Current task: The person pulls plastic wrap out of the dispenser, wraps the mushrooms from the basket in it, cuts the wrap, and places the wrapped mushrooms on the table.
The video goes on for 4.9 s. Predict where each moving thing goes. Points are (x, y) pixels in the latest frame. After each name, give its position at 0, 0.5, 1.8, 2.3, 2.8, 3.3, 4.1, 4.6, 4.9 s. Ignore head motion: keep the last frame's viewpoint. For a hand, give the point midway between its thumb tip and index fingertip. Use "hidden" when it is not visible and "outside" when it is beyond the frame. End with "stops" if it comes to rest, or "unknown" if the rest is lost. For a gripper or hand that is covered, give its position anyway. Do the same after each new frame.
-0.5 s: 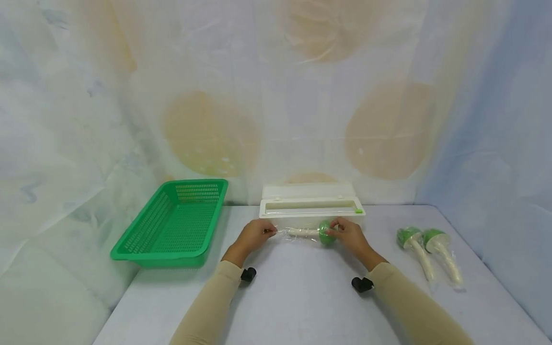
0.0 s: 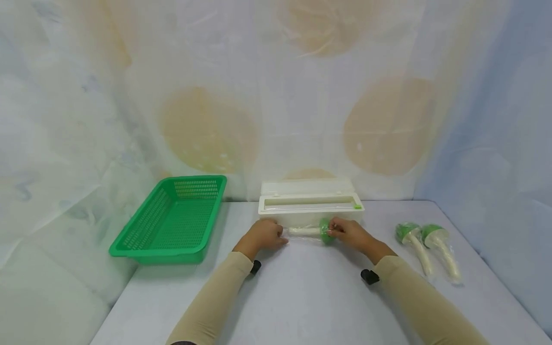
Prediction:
green-capped mushroom with white stem: (314, 231) (315, 230) (319, 230) (324, 224) (319, 227) (321, 224) (325, 224) (320, 229) (315, 233)
clear plastic wrap sheet: (306, 231) (308, 231) (314, 235) (319, 227) (315, 230) (316, 227) (319, 227) (316, 233) (312, 236)
left hand: (286, 239) (288, 233) (314, 244) (320, 239) (315, 252) (311, 243) (304, 233) (303, 242) (305, 243)
right hand: (333, 233) (335, 231) (325, 207) (331, 203) (328, 208) (332, 203) (336, 205) (327, 210) (320, 215)

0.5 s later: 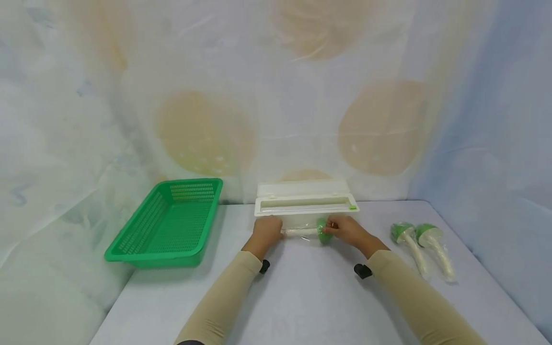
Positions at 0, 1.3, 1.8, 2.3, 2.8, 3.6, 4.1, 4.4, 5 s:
green-capped mushroom with white stem: (311, 231) (315, 231) (320, 225) (315, 228) (317, 225) (321, 224) (316, 230) (311, 233) (309, 229)
clear plastic wrap sheet: (304, 232) (310, 236) (315, 228) (311, 230) (312, 228) (316, 228) (312, 234) (308, 237) (307, 232)
left hand: (285, 234) (311, 245) (316, 240) (312, 253) (308, 244) (300, 234) (300, 243) (301, 244) (306, 242)
right hand: (331, 232) (321, 208) (326, 204) (324, 208) (328, 204) (332, 205) (323, 211) (316, 216) (319, 209)

